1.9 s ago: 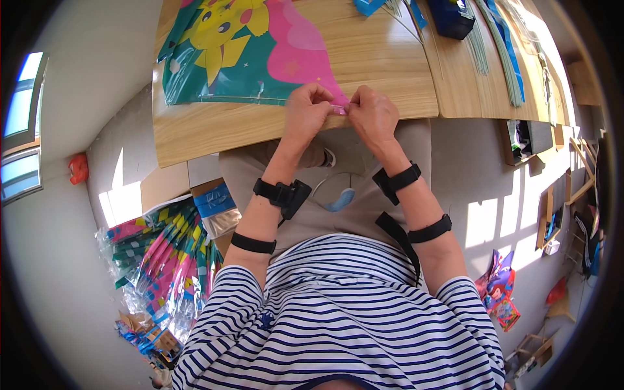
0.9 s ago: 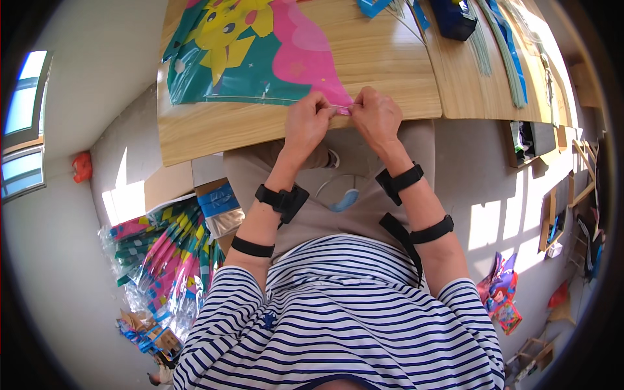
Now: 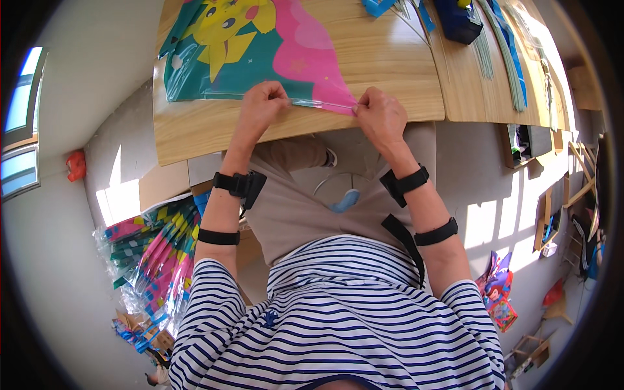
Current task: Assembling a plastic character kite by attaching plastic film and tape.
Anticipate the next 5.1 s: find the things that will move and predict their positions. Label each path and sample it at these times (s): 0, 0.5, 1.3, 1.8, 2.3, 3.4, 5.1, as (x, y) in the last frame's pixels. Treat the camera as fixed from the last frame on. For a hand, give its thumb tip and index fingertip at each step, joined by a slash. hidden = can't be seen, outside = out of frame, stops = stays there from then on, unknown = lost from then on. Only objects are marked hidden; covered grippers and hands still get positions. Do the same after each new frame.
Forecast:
teal and pink Pikachu kite film: (255, 48) (253, 49) (250, 51) (250, 52) (250, 53) (251, 52) (234, 56)
left hand: (286, 101)/(281, 101) (290, 103)/(284, 101) (243, 90)/(241, 91) (220, 90)/(217, 90) (208, 89)/(205, 89) (205, 87)/(208, 87) (264, 74)/(258, 74)
right hand: (357, 106)/(364, 106) (346, 100)/(353, 100) (343, 102)/(354, 103) (344, 102)/(355, 103) (344, 102)/(355, 103) (346, 102)/(355, 101) (255, 63)/(273, 77)

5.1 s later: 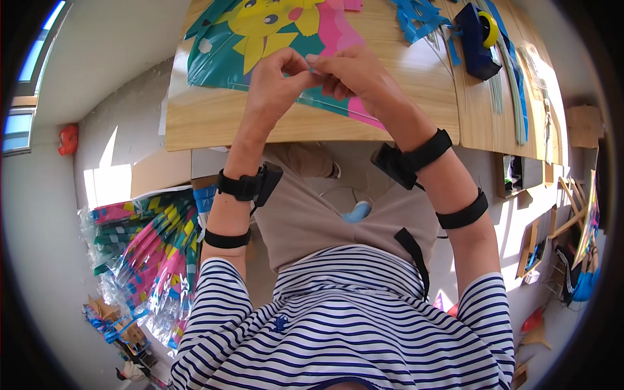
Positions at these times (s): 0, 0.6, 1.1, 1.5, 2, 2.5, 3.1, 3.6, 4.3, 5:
strip of clear tape: (311, 66) (325, 75) (326, 81) (328, 91) (342, 104) (347, 108) stops
left hand: (311, 74)/(304, 73) (326, 84)/(313, 78) (328, 90)/(315, 78) (304, 90)/(298, 87) (305, 95)/(300, 92) stops
right hand: (307, 61)/(319, 79) (323, 64)/(333, 82) (325, 76)/(332, 87) (346, 89)/(354, 96) (374, 106)/(380, 112) (387, 118)/(390, 124) (391, 121)/(393, 123) (390, 121)/(393, 117) (385, 124)/(382, 122) (384, 111)/(386, 112)

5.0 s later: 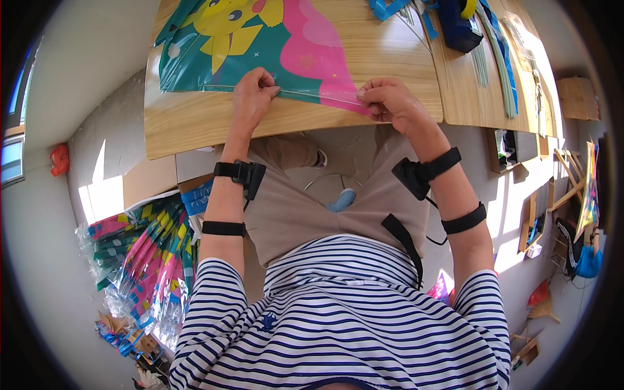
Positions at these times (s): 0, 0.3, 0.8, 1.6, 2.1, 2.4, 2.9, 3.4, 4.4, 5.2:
strip of clear tape: (320, 95) (320, 95) (321, 96) (321, 97) (320, 97) (320, 97) (320, 97) (322, 98) (296, 91) (302, 94)
right hand: (358, 94)/(360, 94) (361, 97)/(364, 97) (364, 103)/(364, 100) (370, 99)/(365, 100) (370, 102)/(367, 101) (370, 102)/(367, 101) (370, 101)/(368, 101) (374, 104)/(373, 104) (303, 86)/(302, 85) (318, 91)/(316, 90)

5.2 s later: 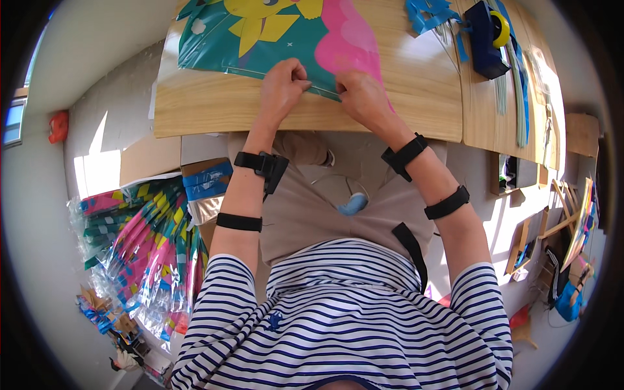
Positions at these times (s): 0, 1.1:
left hand: (308, 85)/(300, 78) (322, 121)/(328, 103)
right hand: (346, 92)/(344, 91) (345, 141)/(354, 103)

